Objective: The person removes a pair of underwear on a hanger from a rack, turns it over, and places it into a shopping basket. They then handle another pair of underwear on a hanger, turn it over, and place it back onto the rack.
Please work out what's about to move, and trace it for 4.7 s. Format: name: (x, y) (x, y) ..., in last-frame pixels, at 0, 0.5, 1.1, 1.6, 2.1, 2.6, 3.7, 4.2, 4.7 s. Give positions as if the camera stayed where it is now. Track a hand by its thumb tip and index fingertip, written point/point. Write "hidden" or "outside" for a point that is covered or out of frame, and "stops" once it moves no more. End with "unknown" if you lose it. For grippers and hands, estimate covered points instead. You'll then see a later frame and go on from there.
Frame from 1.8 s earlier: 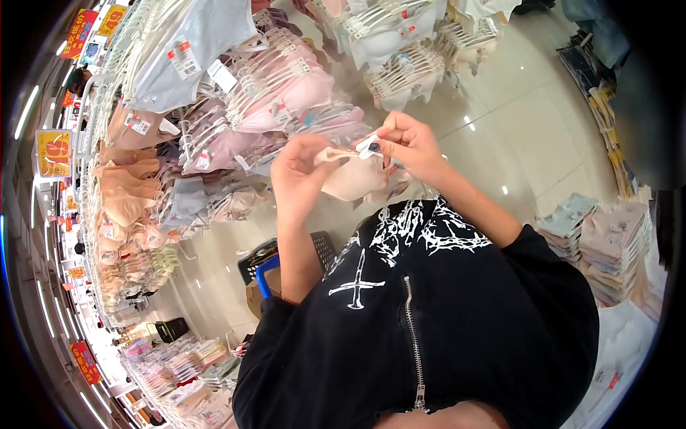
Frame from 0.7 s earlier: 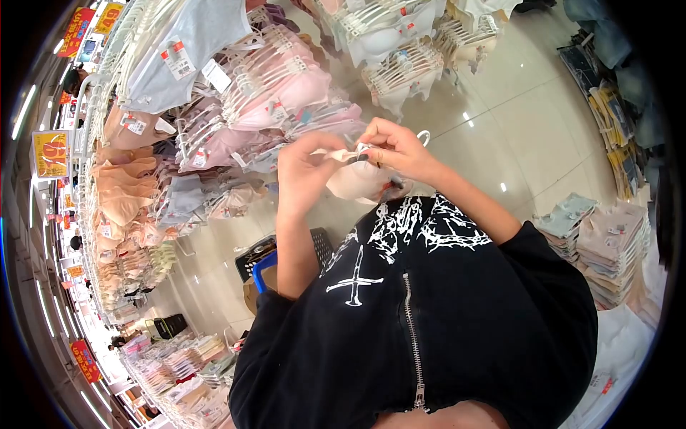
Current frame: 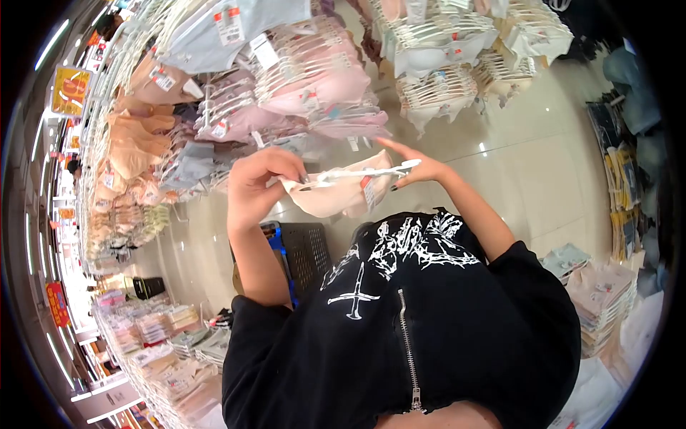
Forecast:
beige underwear on a white hanger: (343, 190) (306, 196) (349, 210) (380, 198) (454, 190) (533, 186) (601, 117) (637, 145) (647, 178)
left hand: (290, 184)/(294, 178) (240, 190)/(233, 179) (349, 211)/(351, 186) (377, 201)/(379, 193) (449, 174)/(447, 165) (535, 161)/(533, 161) (605, 111)/(603, 113) (641, 143)/(638, 142) (653, 183)/(652, 181)
right hand: (396, 184)/(379, 144) (342, 195)/(343, 193) (365, 215)/(366, 196) (399, 210)/(404, 205) (475, 184)/(474, 183) (550, 183)/(550, 184) (610, 123)/(609, 125) (645, 151)/(644, 153) (650, 186)/(648, 188)

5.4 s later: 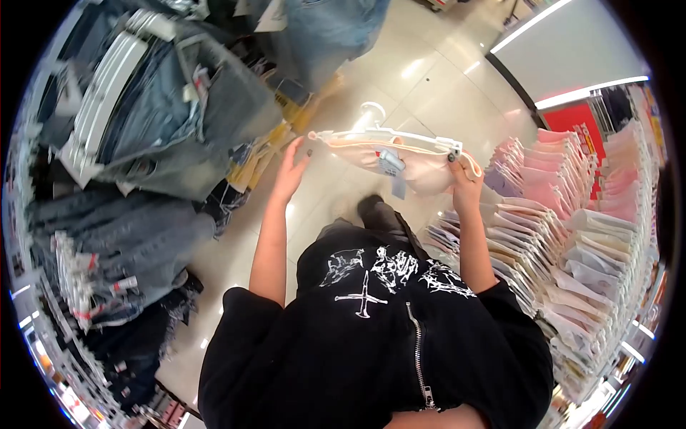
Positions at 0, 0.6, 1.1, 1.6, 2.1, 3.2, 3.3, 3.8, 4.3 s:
beige underwear on a white hanger: (394, 164) (470, 82) (505, 61) (521, 17) (550, 40) (602, 129) (603, 131) (610, 137) (608, 140)
left hand: (307, 157)/(304, 141) (424, 37)/(429, 38) (472, 18)/(472, 18) outside (561, 26)/(560, 28) (604, 109)/(602, 113) (604, 111)/(603, 114) (609, 119)/(607, 118) (607, 122)/(605, 121)
right hand: (449, 158)/(449, 151) (519, 109)/(514, 107) (547, 98)/(538, 99) (539, 59)/(537, 61) (549, 53)/(547, 54) (600, 146)/(599, 144) (601, 148)/(600, 146) (608, 151)/(606, 148) (603, 138)/(605, 147)

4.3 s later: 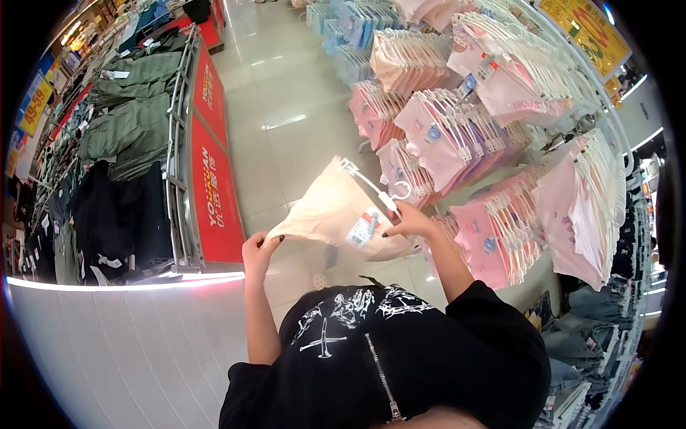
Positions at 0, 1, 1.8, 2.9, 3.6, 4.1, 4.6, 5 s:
beige underwear on a white hanger: (343, 212) (365, 231) (340, 236) (308, 227) (287, 118) (318, 83) (338, 106) (376, 153)
left hand: (280, 238)/(277, 241) (299, 238)/(298, 238) (343, 253)/(348, 252) (321, 235)/(325, 245) (298, 115)/(302, 122) (318, 91)/(317, 87) (339, 96)/(345, 96) (367, 153)/(373, 153)
right hand: (388, 233)/(391, 215) (401, 240)/(409, 230) (368, 253)/(367, 253) (331, 256)/(334, 241) (309, 132)/(304, 131) (323, 93)/(325, 91) (335, 110)/(344, 117) (359, 165)/(363, 175)

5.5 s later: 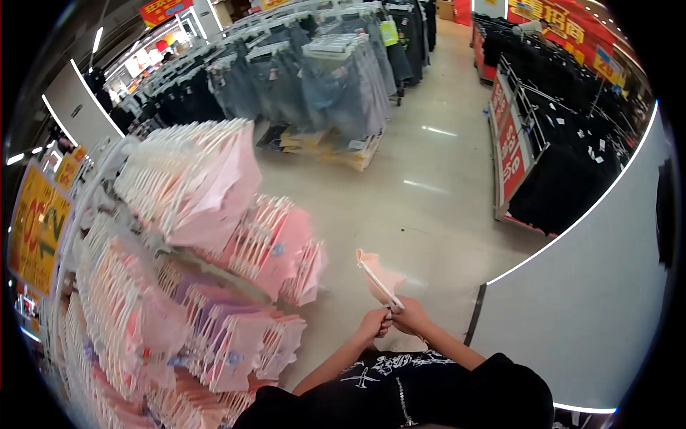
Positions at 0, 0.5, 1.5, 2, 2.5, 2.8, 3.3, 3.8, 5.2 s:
beige underwear on a white hanger: (384, 287) (370, 224) (316, 114) (289, 116) (237, 124) (223, 135) (199, 130) (184, 153) (122, 225)
left hand: (387, 309)/(388, 318) (377, 219)/(373, 224) (320, 117)/(317, 119) (291, 117)/(290, 120) (239, 123)/(243, 122) (224, 137)/(227, 134) (197, 129)/(195, 132) (185, 151)/(183, 153) (122, 221)/(122, 223)
right hand: (388, 314)/(392, 307) (380, 238)/(384, 234) (322, 115)/(322, 115) (294, 116)/(294, 116) (246, 123)/(244, 124) (229, 130)/(229, 132) (204, 128)/(204, 129) (188, 150)/(188, 153) (126, 220)/(125, 224)

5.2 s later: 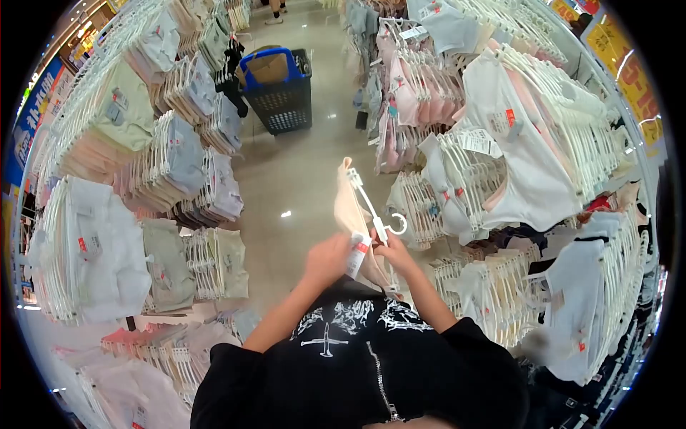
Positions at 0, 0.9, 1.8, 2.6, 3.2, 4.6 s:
beige underwear on a white hanger: (357, 231) (336, 128) (307, 57) (306, 39) (289, 36) (289, 47)
left hand: (348, 247)/(345, 244) (323, 134)/(320, 130) (277, 91)/(283, 96) (299, 36)/(305, 41) (282, 25)/(291, 30) (279, 41)/(285, 45)
right hand: (373, 249)/(369, 237) (341, 141)/(350, 132) (329, 49)/(317, 50) (325, 33)/(323, 35) (300, 39)/(302, 38) (297, 44)/(302, 46)

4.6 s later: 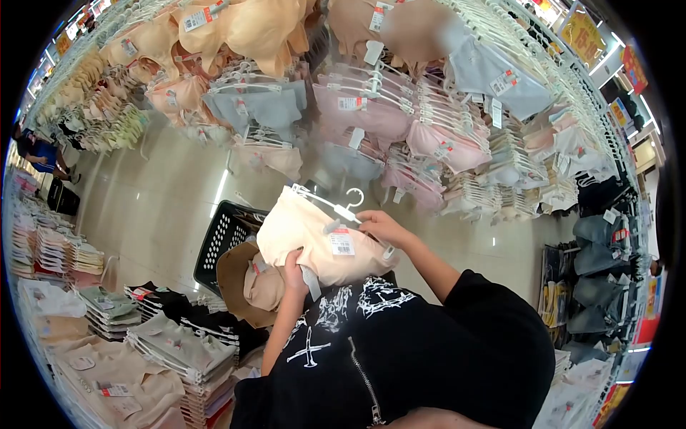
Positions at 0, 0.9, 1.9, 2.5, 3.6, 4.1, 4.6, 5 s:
beige underwear on a white hanger: (322, 238) (313, 233) (348, 190) (372, 134) (384, 106) stops
left hand: (296, 249)/(309, 243) (302, 253)/(313, 247) (309, 250)/(311, 238) (307, 248)/(309, 238) (313, 243)/(310, 240) stops
right hand: (360, 229)/(353, 221) (372, 214)/(363, 202) (393, 177)/(386, 164) (389, 111)/(382, 104) (382, 70)/(379, 67) (381, 66)/(378, 62) (388, 83)/(386, 76) (388, 108)/(384, 102)

